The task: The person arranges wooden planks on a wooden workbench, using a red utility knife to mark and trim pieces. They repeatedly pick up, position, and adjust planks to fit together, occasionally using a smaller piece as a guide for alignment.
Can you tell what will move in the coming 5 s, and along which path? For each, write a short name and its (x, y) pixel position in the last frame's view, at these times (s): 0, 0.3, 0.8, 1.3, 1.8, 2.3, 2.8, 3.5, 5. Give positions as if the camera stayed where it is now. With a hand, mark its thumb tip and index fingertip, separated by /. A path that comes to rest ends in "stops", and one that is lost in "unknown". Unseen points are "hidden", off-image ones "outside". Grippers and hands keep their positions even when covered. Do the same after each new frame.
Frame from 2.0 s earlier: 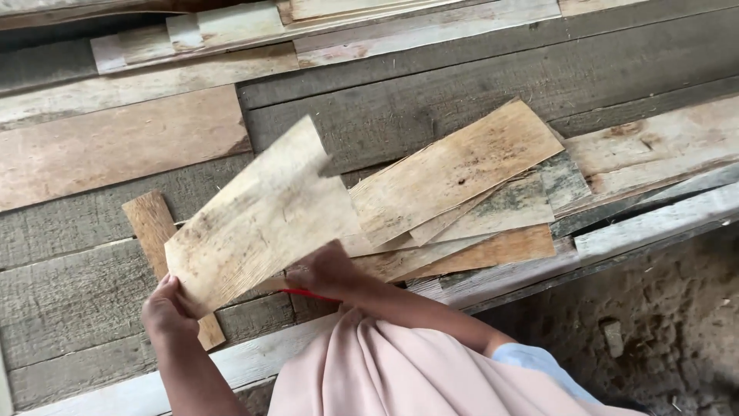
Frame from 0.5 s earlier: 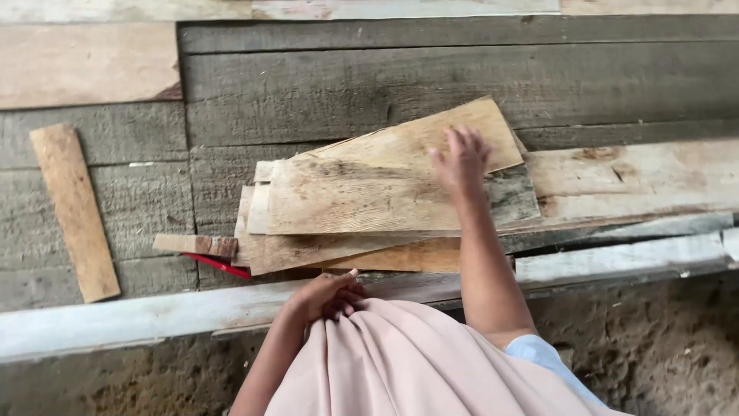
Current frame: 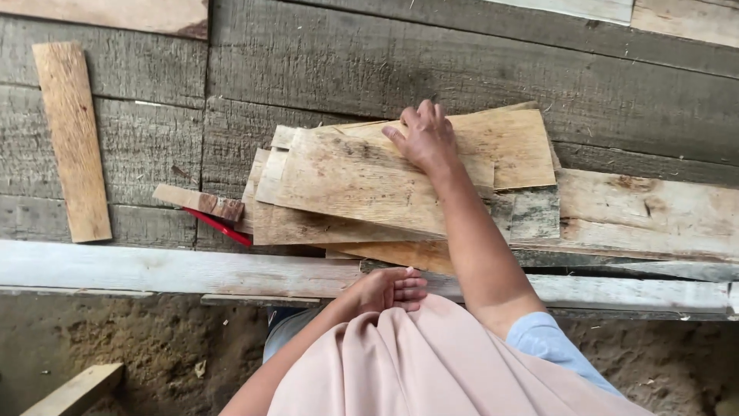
pale notched veneer sheet: (375, 183) (375, 183) (365, 199) (361, 204) (371, 199) (348, 180) (177, 149) (41, 162) (36, 161)
stack of veneer sheets: (410, 176) (411, 175) (408, 193) (409, 204) (416, 204) (394, 197) (241, 162) (134, 170) (109, 177)
orange plank with knot hole: (410, 254) (410, 254) (410, 254) (410, 254) (410, 254) (410, 254) (410, 254) (401, 222) (165, 154)
left hand: (412, 270)/(420, 274) (417, 273)/(427, 277) (413, 267)/(426, 282) (420, 271)/(434, 283) (428, 265)/(432, 263) (399, 238)/(396, 224) (226, 192)/(234, 189) (29, 185)/(55, 179) (38, 176)/(72, 174)
right hand: (387, 133)/(406, 128) (382, 134)/(409, 129) (384, 145)/(412, 146) (393, 160)/(415, 167) (400, 166)/(422, 176) (398, 149)/(411, 170) (337, 158)/(331, 150) (367, 200)/(370, 180) (304, 170)/(317, 150)

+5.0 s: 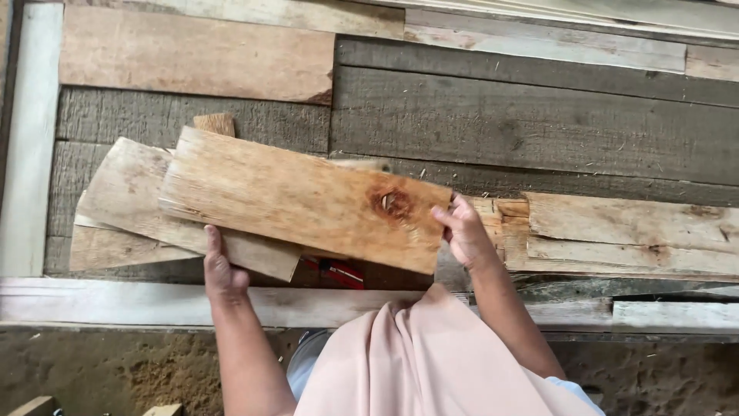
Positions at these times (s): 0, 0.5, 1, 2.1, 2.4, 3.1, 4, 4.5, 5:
stack of veneer sheets: (231, 220) (258, 218) stops
orange plank with knot hole: (306, 199) (389, 139) (402, 98) (458, 67) (454, 55) (441, 59) (441, 61) (446, 61) (449, 65)
left hand: (210, 222)/(223, 219) (233, 179)/(232, 170) (292, 137)/(289, 147) (335, 88)/(334, 72) (338, 89)/(334, 70) (336, 95)/(333, 72) (348, 98)/(334, 65) (340, 104)/(335, 65) (335, 112)/(340, 73)
right hand: (431, 207)/(436, 190) (534, 129)/(540, 120) (472, 166)/(478, 161) (482, 120)/(490, 121) (477, 107)/(480, 109) (497, 100)/(510, 102) (512, 100)/(541, 96) (518, 95)/(540, 93) (523, 97)/(541, 96)

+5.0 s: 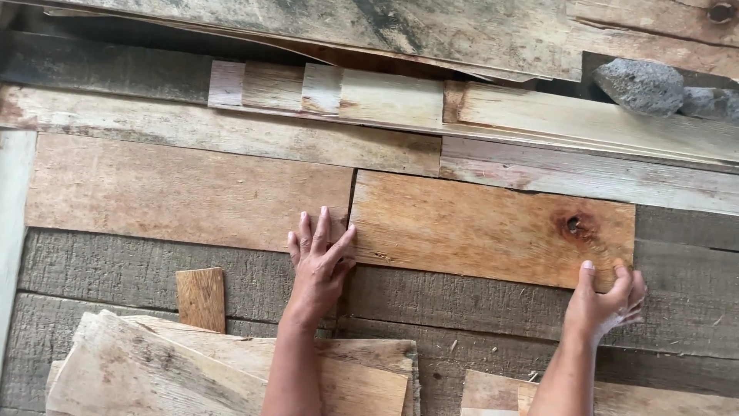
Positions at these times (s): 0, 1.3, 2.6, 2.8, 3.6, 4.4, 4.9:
pale notched veneer sheet: (150, 372) (174, 379) (29, 393) (57, 363) (69, 333) stops
stack of veneer sheets: (248, 372) (238, 401) outside (124, 402) (138, 354) stops
narrow wooden guide strip: (201, 300) (201, 300) (201, 300) (201, 300) (201, 300) (192, 322) (182, 326)
left hand: (345, 266)/(354, 228) (323, 367)/(318, 345) outside/(248, 415) (253, 412)/(254, 377) (220, 341)/(197, 327) (214, 361)/(169, 319) (173, 353)/(150, 321)
right hand: (587, 265)/(611, 263) (407, 360)/(418, 343) outside outside outside outside/(347, 415) outside/(327, 403)

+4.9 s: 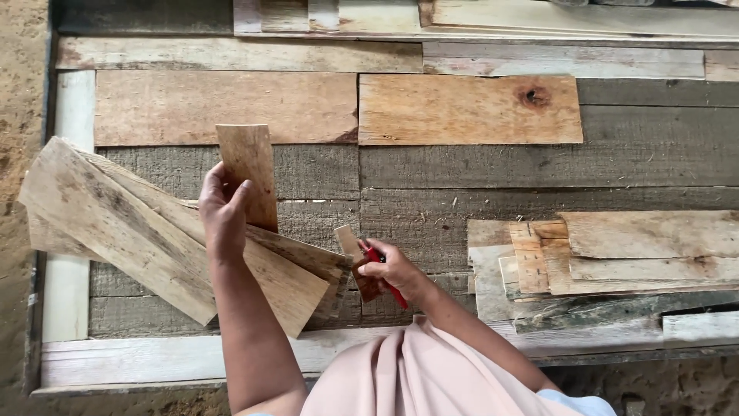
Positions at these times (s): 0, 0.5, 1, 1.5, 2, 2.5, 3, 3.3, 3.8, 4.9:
orange plank with knot hole: (469, 110) (469, 110) (469, 110) (468, 112) (475, 112) (505, 128) (500, 131) (497, 144) (306, 44) (335, 164)
narrow wooden guide strip: (249, 183) (256, 148) (475, 181) (481, 126) (487, 122) (413, 168) (447, 148) (496, 144) (517, 124) (433, 148)
red utility knife: (381, 270) (379, 252) (498, 226) (491, 158) (495, 147) (439, 177) (476, 187) (502, 203) (509, 195) (456, 200)
small wood scrap: (357, 262) (340, 250) stops
left hand: (253, 183)/(234, 160) (239, 153)/(218, 148) (387, 157)/(380, 155) (364, 139)/(356, 121) (373, 124)/(369, 128) (400, 164)/(394, 153) (400, 163)/(399, 143) (439, 156)/(432, 111) (413, 150)/(391, 141) (437, 164)/(432, 136)
right hand: (360, 275)/(365, 247) (367, 260)/(370, 254) (465, 207)/(474, 213) (472, 146)/(487, 142) (477, 140)/(491, 133) (422, 198)/(431, 162) (453, 196)/(466, 176) (484, 200)/(498, 190) (488, 193)/(500, 190) (433, 224)/(452, 192)

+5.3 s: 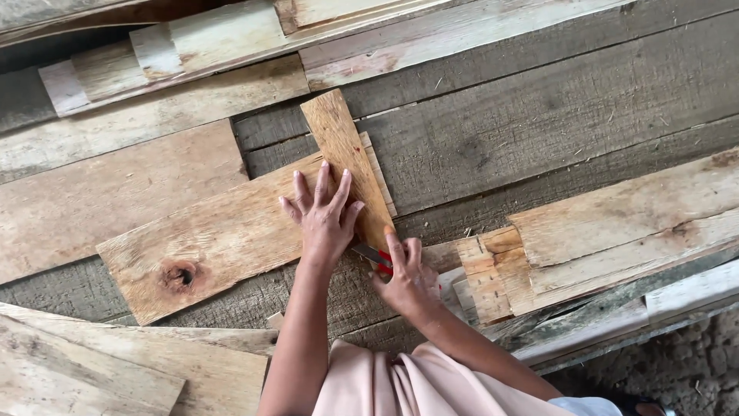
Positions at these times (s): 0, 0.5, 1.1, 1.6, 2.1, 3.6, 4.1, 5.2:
orange plank with knot hole: (247, 229) (246, 230) (245, 230) (244, 230) (244, 230) (233, 237) (228, 243) (237, 225)
narrow wooden guide strip: (350, 179) (352, 176) (353, 174) (352, 173) (352, 173) (362, 183) (364, 189) (359, 180)
red utility knife: (380, 260) (386, 258) (387, 258) (387, 258) (386, 257) (415, 178) (376, 149) (373, 145)
left hand: (361, 206)/(350, 174) (366, 207)/(353, 173) (365, 205)/(355, 173) (370, 210)/(353, 172) (371, 210)/(354, 172) (379, 213)/(362, 161) (379, 215)/(360, 162) (365, 220)/(359, 158)
right hand: (374, 275)/(388, 228) (380, 274)/(392, 227) (380, 272)/(392, 226) (379, 274)/(392, 224) (379, 274)/(392, 223) (406, 190)/(415, 187) (375, 162)/(381, 154) (373, 156)/(381, 148)

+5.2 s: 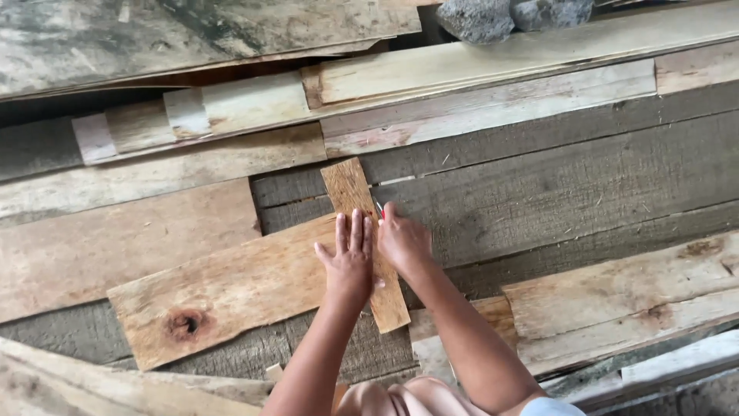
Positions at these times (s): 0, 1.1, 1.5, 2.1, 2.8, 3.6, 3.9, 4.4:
red utility knife: (382, 214) (401, 268) (408, 288) (380, 214) (410, 297) (385, 232) (404, 271) (381, 215)
right hand: (382, 226)/(389, 216) (404, 302)/(409, 297) (410, 299)/(415, 295) (379, 233)/(385, 224) (409, 313)/(416, 305) (386, 244)/(391, 239) (401, 286)/(408, 284) (380, 228)/(387, 221)

